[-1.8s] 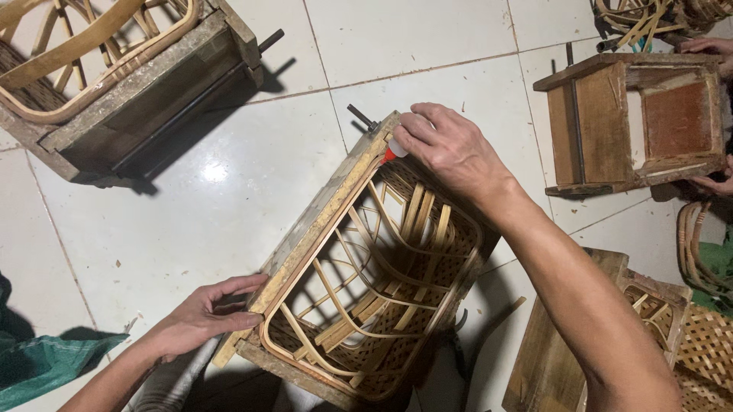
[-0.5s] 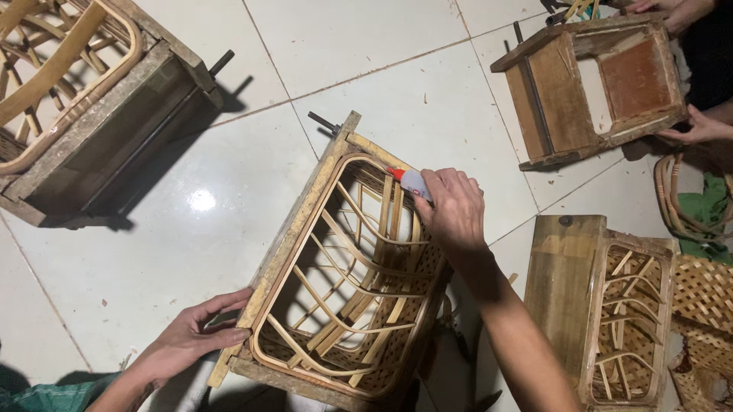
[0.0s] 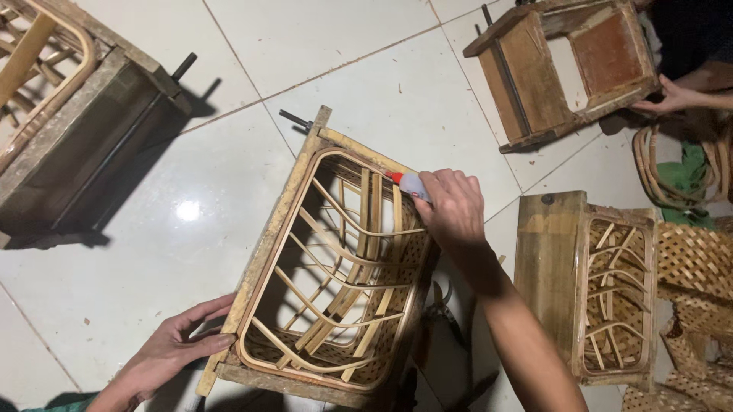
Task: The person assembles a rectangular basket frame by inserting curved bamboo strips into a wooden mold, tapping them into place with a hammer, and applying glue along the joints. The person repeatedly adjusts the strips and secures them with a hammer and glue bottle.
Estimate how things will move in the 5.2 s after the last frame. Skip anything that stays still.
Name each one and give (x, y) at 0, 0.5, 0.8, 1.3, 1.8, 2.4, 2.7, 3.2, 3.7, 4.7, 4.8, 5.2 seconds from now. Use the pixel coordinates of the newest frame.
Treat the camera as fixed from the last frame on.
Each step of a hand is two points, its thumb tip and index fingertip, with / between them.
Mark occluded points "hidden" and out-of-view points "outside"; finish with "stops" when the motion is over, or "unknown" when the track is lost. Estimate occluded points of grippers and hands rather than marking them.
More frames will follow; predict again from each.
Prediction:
wooden mold with basket and many thin bamboo braces: (332, 269) (328, 269) (328, 267) (330, 268) (329, 265) (318, 264) (319, 263) (321, 262) (327, 257) (336, 253) (335, 253) (342, 259)
small glue bottle with red nozzle: (410, 184) (439, 197) (435, 194) (469, 215) (475, 237) (423, 284) (422, 282) (408, 322) (398, 347) outside outside outside
left hand: (230, 336)/(232, 302) (222, 335)/(220, 306) (221, 335)/(221, 306) (216, 337)/(217, 305) (216, 335)/(216, 306) (198, 340)/(198, 311) (198, 338)/(197, 311) (199, 341)/(197, 313) (205, 339)/(207, 316) (224, 381)/(214, 321) (224, 379)/(214, 322) (227, 378)/(218, 317)
right hand: (418, 195)/(424, 173) (441, 208)/(452, 189) (440, 203)/(447, 186) (474, 230)/(484, 207) (464, 251)/(479, 243) (425, 285)/(416, 295) (425, 280)/(414, 294) (412, 324)/(400, 329) (402, 349)/(391, 355) outside outside outside/(403, 409)

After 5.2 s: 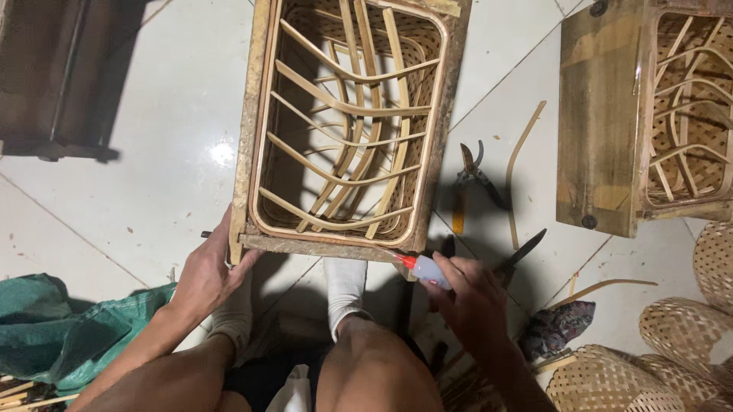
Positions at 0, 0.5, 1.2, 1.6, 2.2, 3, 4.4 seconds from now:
wooden mold with basket and many thin bamboo braces: (347, 120) (350, 122) (358, 111) (359, 109) (337, 89) (325, 83) (304, 150)
small glue bottle with red nozzle: (427, 270) (429, 263) (387, 251) (378, 248) (390, 97) (223, 4) outside
left hand: (258, 254)/(233, 200) (265, 251)/(235, 198) (268, 246)/(233, 197) (269, 245)/(234, 196) (213, 174)/(199, 118) (178, 109)/(160, 97) (230, 228)/(189, 211)
right hand: (428, 283)/(440, 257) (435, 281)/(439, 252) (393, 269)/(390, 241) (385, 266)/(381, 239) (398, 120)/(394, 83) outside outside

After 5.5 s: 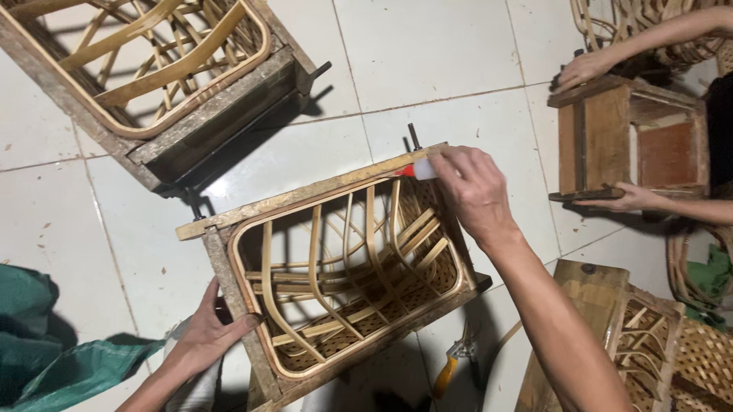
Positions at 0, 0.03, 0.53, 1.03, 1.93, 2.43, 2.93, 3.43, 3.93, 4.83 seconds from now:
wooden mold with basket and many thin bamboo braces: (346, 272) (346, 272) (342, 272) (341, 269) (352, 274) (360, 281) (360, 281) (341, 283) (341, 281) (291, 185)
wooden mold with basket and wide bamboo braces: (155, 74) (155, 74) (155, 74) (155, 74) (155, 74) (155, 74) (155, 74) (161, 35) (407, 46) (407, 46)
small glue bottle with red nozzle: (421, 169) (429, 169) (433, 170) (445, 165) (501, 393) hidden hidden hidden hidden outside
left hand: (258, 320)/(213, 277) (258, 320)/(213, 278) (253, 322)/(212, 279) (254, 321)/(214, 279) (202, 304)/(189, 267) (135, 272)/(130, 261) (19, 63)/outside (98, 30)/outside (385, 79)/(368, 57) (179, 88)/(199, 101)
right hand: (443, 171)/(432, 154) (447, 172)/(437, 155) (450, 172)/(442, 155) (463, 163)/(453, 148) (470, 372)/(481, 371) outside unknown

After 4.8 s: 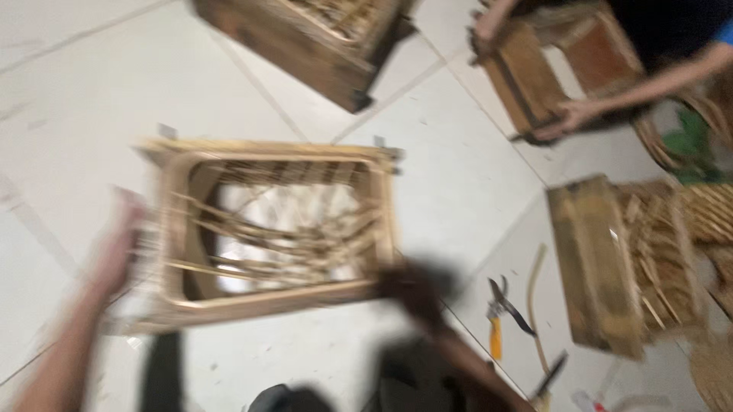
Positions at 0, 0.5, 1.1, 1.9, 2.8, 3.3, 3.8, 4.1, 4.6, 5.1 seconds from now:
wooden mold with basket and many thin bamboo braces: (275, 229) hidden hidden (212, 209) stops
smaller taped wooden mold with basket: (624, 263) (624, 263) (624, 263) (621, 261) (496, 265) (408, 250) (388, 260) (409, 266) (425, 257) (430, 271)
dark metal hammer: (476, 411) (476, 411) (476, 411) (476, 411) (476, 411) outside outside (488, 411) (491, 396) (469, 400)
pruning shears with orange and black handles: (500, 311) (500, 311) (497, 327) (501, 379) stops
loose curved bamboo strip: (531, 298) (531, 298) (487, 301) (446, 348) (446, 348) hidden hidden hidden hidden hidden
right hand: (382, 272)/(385, 257) (348, 300)/(360, 262) (461, 316)/(490, 299) (575, 225)/(622, 233) (436, 320)/(446, 297) (385, 337)/(399, 302) outside (465, 407)/(466, 407) outside/(472, 397) outside/(454, 409)

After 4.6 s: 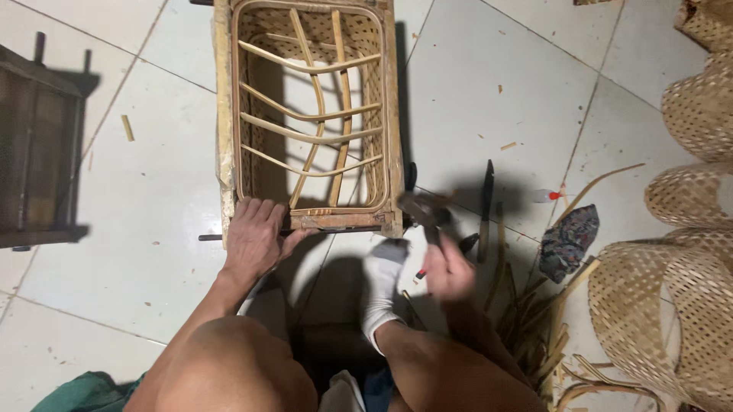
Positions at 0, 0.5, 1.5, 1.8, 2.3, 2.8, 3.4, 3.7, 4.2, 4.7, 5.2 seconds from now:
smaller taped wooden mold with basket: (309, 112) (317, 125) (336, 121) (337, 118) (331, 135) (321, 149) (307, 143) (306, 142) (310, 136) (312, 133) (326, 132)
dark metal hammer: (428, 223) (408, 237) (286, 237) (248, 142) (252, 27) outside (398, 16) (411, 38) (422, 171) (411, 240) (320, 244)
left hand: (309, 232)/(279, 216) (288, 245)/(267, 211) (226, 228)/(253, 209) (255, 220)/(258, 204) (271, 204)/(255, 183) (257, 218)/(248, 199) (259, 237)/(241, 197) (284, 269)/(301, 244) (283, 266)/(307, 246) (261, 235)/(240, 200) (244, 218)/(242, 206)
right hand: (432, 251)/(430, 235) (418, 266)/(415, 252) (318, 255)/(312, 229) (281, 163)/(272, 142) (283, 52)/(279, 49) (375, 22)/(370, 27) (404, 45)/(397, 47) (414, 68)/(407, 57) (432, 201)/(435, 189) (427, 272)/(426, 252) (347, 271)/(338, 243)

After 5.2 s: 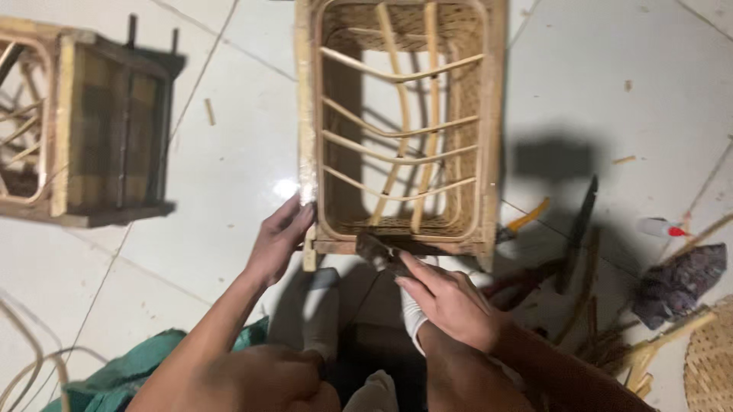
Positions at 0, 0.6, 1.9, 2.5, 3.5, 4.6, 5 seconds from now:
smaller taped wooden mold with basket: (401, 120) (408, 126) (407, 127) (362, 112) (354, 114) (396, 134) (393, 132)
small glue bottle with red nozzle: (660, 228) (660, 228) (660, 228) (660, 228) (660, 228) (434, 11) outside
dark metal hammer: (380, 254) (341, 120) hidden (504, 339) (506, 348) hidden hidden
pruning shears with orange and black handles: (518, 222) (518, 222) (518, 222) (518, 222) (599, 287) hidden hidden
left hand: (305, 209)/(305, 191) (292, 134)/(311, 140) (344, 263)/(352, 237) (330, 258)/(311, 236) (315, 257)/(301, 230) (345, 27)/outside (340, 26)/outside
right hand: (405, 285)/(399, 251) (376, 152)/(371, 134) (549, 273)/(565, 248) (496, 354)/(508, 345) (547, 276)/(559, 285) (437, 37)/outside (427, 4)/outside

